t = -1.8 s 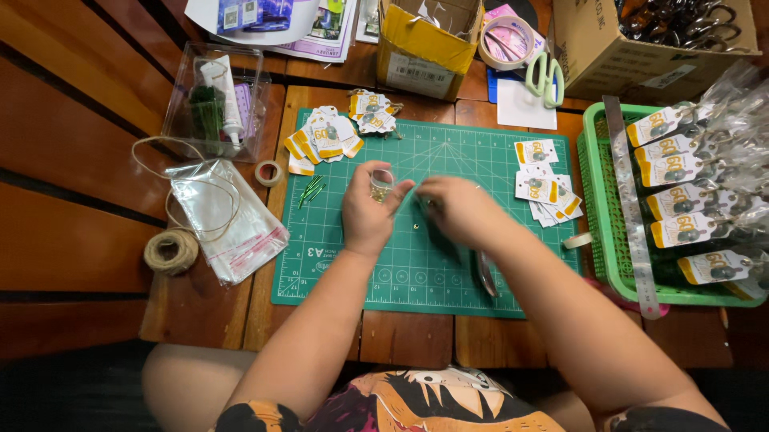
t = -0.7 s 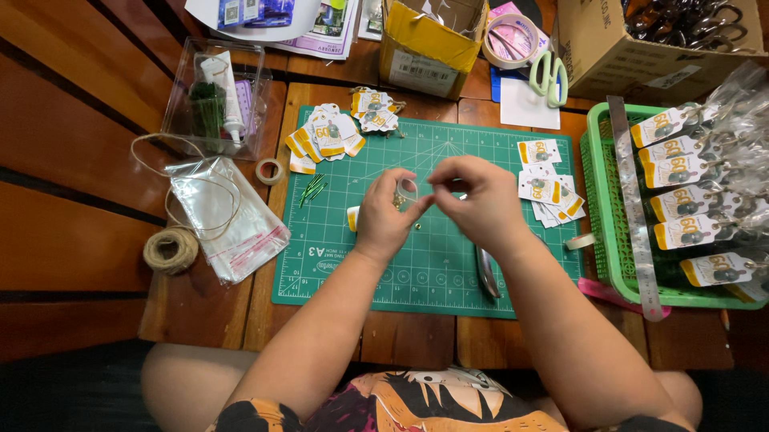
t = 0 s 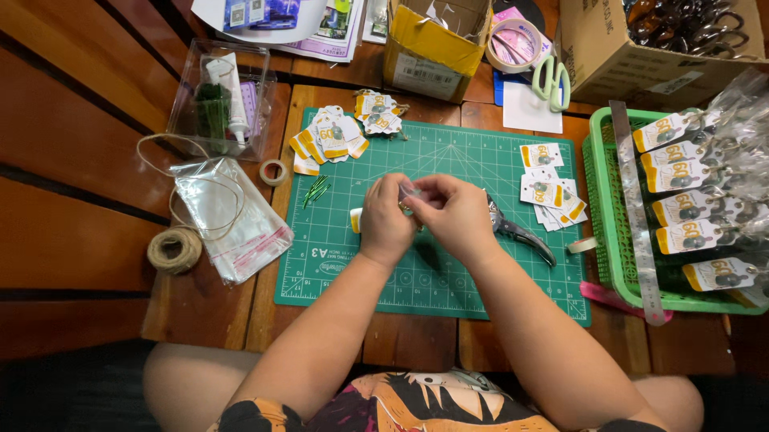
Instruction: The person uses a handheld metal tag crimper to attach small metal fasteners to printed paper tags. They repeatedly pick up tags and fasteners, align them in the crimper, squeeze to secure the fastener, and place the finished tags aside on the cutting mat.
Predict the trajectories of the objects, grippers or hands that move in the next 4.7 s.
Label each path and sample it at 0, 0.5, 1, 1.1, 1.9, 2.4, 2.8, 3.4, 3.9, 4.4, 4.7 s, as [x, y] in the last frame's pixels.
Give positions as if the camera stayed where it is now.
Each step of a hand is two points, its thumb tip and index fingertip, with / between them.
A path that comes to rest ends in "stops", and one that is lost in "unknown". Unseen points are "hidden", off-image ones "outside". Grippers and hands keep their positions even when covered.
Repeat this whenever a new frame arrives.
white and yellow printed paper tag: [357, 220] [357, 220] [357, 220] [357, 220] [357, 220] [357, 220] [357, 220] [379, 219] [389, 205] [438, 193] [438, 194]
small clear bag of gold eyelets: [408, 198] [420, 201] [420, 202] [420, 202] [426, 197] [154, 60] [170, 84] [189, 112] stops
tiny gold eyelet: [420, 227] [420, 227] [420, 227] [420, 227] [420, 227] [420, 227] [420, 227] hidden hidden [460, 192] [460, 191]
left hand: [420, 199]/[409, 188] [416, 183]/[418, 182] [414, 182]/[415, 185] [413, 183]/[414, 185] [410, 180]/[408, 183] [122, 69]/[132, 67] [210, 98]/[197, 91] [386, 232]/[366, 204] [406, 209]/[402, 202] [445, 185]/[439, 183] [453, 190]/[446, 183]
right hand: [408, 200]/[414, 185] [423, 189]/[426, 179] [421, 186]/[422, 185] [421, 186]/[422, 185] [455, 197]/[462, 194] [530, 260]/[530, 255] [513, 267]/[515, 258] [420, 238]/[416, 223] [422, 226]/[426, 222] [460, 190]/[472, 186] [463, 189]/[466, 181]

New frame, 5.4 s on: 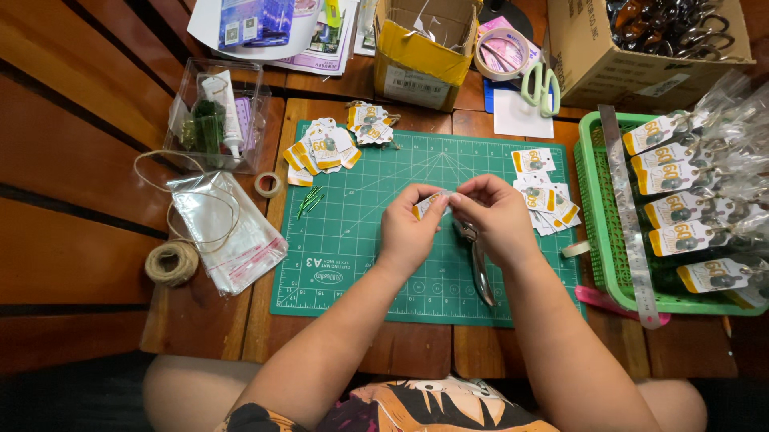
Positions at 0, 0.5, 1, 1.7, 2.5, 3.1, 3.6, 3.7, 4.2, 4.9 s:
metal crimper pliers: [471, 235] [471, 235] [481, 230] [497, 239] [492, 204] [487, 206] [485, 207] [483, 207] [480, 211] [457, 221]
white and yellow printed paper tag: [430, 204] [425, 205] [416, 209] [420, 203] [438, 183] [434, 185] [434, 187] [433, 187] [429, 189] hidden
tiny gold eyelet: [445, 202] [441, 204] [430, 207] [433, 200] [451, 181] hidden hidden hidden hidden hidden
left hand: [442, 197]/[441, 193] [434, 196]/[432, 195] [424, 198]/[421, 203] [424, 193]/[422, 199] [439, 172]/[432, 180] [437, 174]/[422, 183] [432, 178]/[427, 184] [432, 179]/[426, 184] [432, 178]/[427, 183] [427, 186]/[448, 220]
right hand: [450, 196]/[456, 190] [473, 207]/[485, 199] [467, 279]/[503, 222] [515, 266]/[491, 244] [562, 217]/[483, 221] [550, 216]/[484, 227] [554, 219]/[481, 226] [554, 220]/[482, 227] [543, 234]/[475, 229] [501, 277]/[432, 251]

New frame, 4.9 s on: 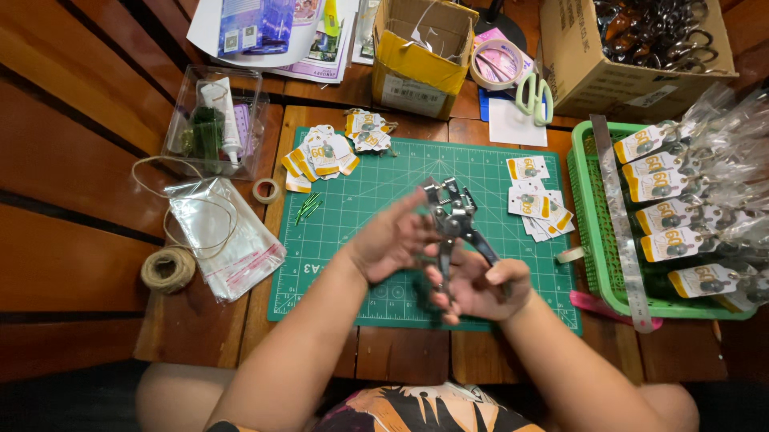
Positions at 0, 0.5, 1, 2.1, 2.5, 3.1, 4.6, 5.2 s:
metal crimper pliers: [454, 224] [441, 223] [453, 226] [461, 215] [456, 213] [454, 224] [435, 236] [420, 236]
left hand: [423, 191]/[443, 225] [472, 233]/[475, 255] [472, 247]/[481, 256] [493, 257]/[495, 254] [479, 242]/[475, 239] [433, 154]/[454, 188] [439, 203]/[460, 200] [399, 169]/[439, 179]
right hand: [496, 281]/[429, 255] [478, 277]/[409, 263] [460, 298]/[415, 260] [464, 292]/[437, 266] [459, 290]/[432, 287] [468, 299]/[430, 269] [448, 302]/[410, 282] [433, 295]/[397, 283]

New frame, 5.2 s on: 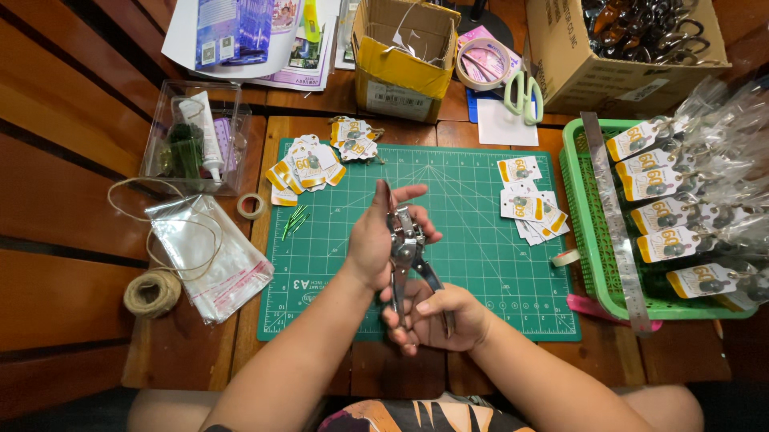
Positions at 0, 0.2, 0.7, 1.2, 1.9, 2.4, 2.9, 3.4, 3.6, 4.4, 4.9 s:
metal crimper pliers: [407, 250] [408, 259] [409, 264] [419, 248] [426, 250] [426, 253] [422, 260] [425, 259] [428, 262] [442, 234] [440, 237]
white and yellow printed paper tag: [392, 198] [390, 207] [393, 211] [404, 209] [409, 210] [405, 206] [401, 202] [406, 193] [397, 192] [394, 222] [400, 224]
left hand: [382, 183]/[425, 189] [380, 185]/[426, 200] [379, 186]/[426, 198] [452, 266]/[451, 280] [466, 270]/[451, 286] [429, 228]/[450, 254] [403, 212]/[416, 220] [407, 211]/[415, 209] [399, 207]/[400, 200] [387, 217]/[389, 212] [387, 221]/[395, 213]
right hand: [423, 311]/[387, 298] [429, 310]/[377, 306] [417, 332]/[384, 312] [429, 319]/[400, 312] [426, 316]/[407, 318] [427, 308]/[404, 301] [454, 324]/[395, 295] [468, 307]/[388, 282] [475, 299]/[387, 291] [442, 274]/[454, 218] [438, 275]/[452, 222]

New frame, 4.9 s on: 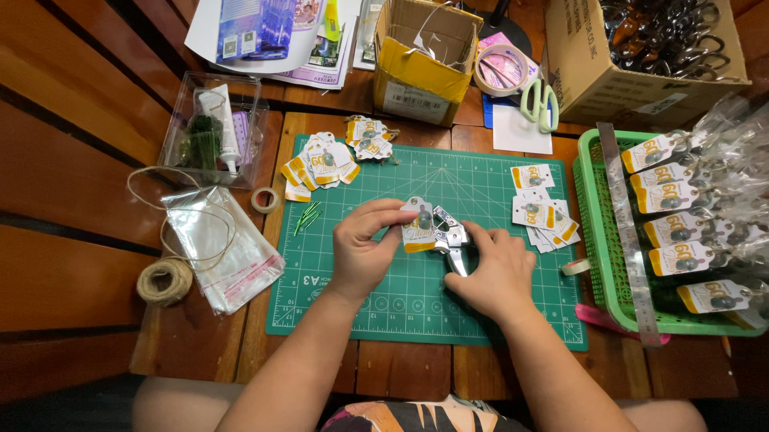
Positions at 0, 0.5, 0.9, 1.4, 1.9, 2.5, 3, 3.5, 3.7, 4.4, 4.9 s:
metal crimper pliers: [453, 240] [449, 239] [449, 240] [448, 244] [449, 241] [458, 248] [448, 222] [453, 200] [453, 198] [452, 192] [457, 198]
white and yellow printed paper tag: [418, 224] [401, 217] [380, 217] [387, 224] [340, 158] [324, 161] stops
left hand: [404, 221]/[413, 213] [396, 212]/[395, 203] [378, 197]/[378, 187] [380, 202]/[377, 199] [335, 142]/[331, 136] [450, 252]/[435, 226] [442, 213]/[427, 214] [436, 208]/[424, 194] [425, 200]/[424, 192] [418, 194]/[420, 191] [411, 202]/[420, 198]
right hand: [449, 278]/[465, 225] [452, 280]/[466, 225] [452, 281]/[465, 226] [450, 281]/[463, 227] [450, 283]/[464, 228] [448, 284]/[458, 229] [426, 282]/[465, 205] [463, 264]/[478, 191] [473, 252]/[473, 199] [476, 238]/[476, 191] [463, 254]/[467, 202]

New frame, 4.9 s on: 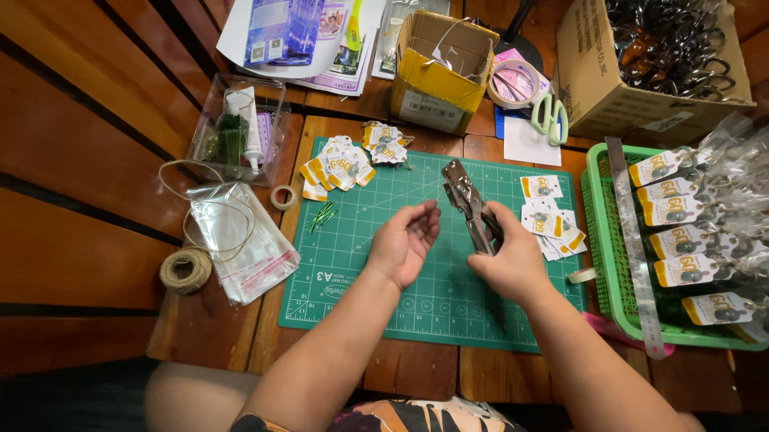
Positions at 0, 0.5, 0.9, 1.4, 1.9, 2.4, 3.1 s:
metal crimper pliers: [470, 204] [462, 207] [465, 205] [463, 206] [522, 35] [498, 23] [505, 27]
left hand: [424, 207]/[433, 203] [425, 201]/[432, 201] [436, 207]/[437, 202] [433, 210]/[433, 203] [425, 215]/[436, 212] [425, 216]/[441, 219] [429, 221]/[445, 225]
right hand: [474, 258]/[480, 208] [481, 254]/[480, 208] [486, 250]/[485, 205] [478, 253]/[478, 208] [525, 95]/[551, 32] [538, 36]/[529, 7] [500, 77]/[517, 34]

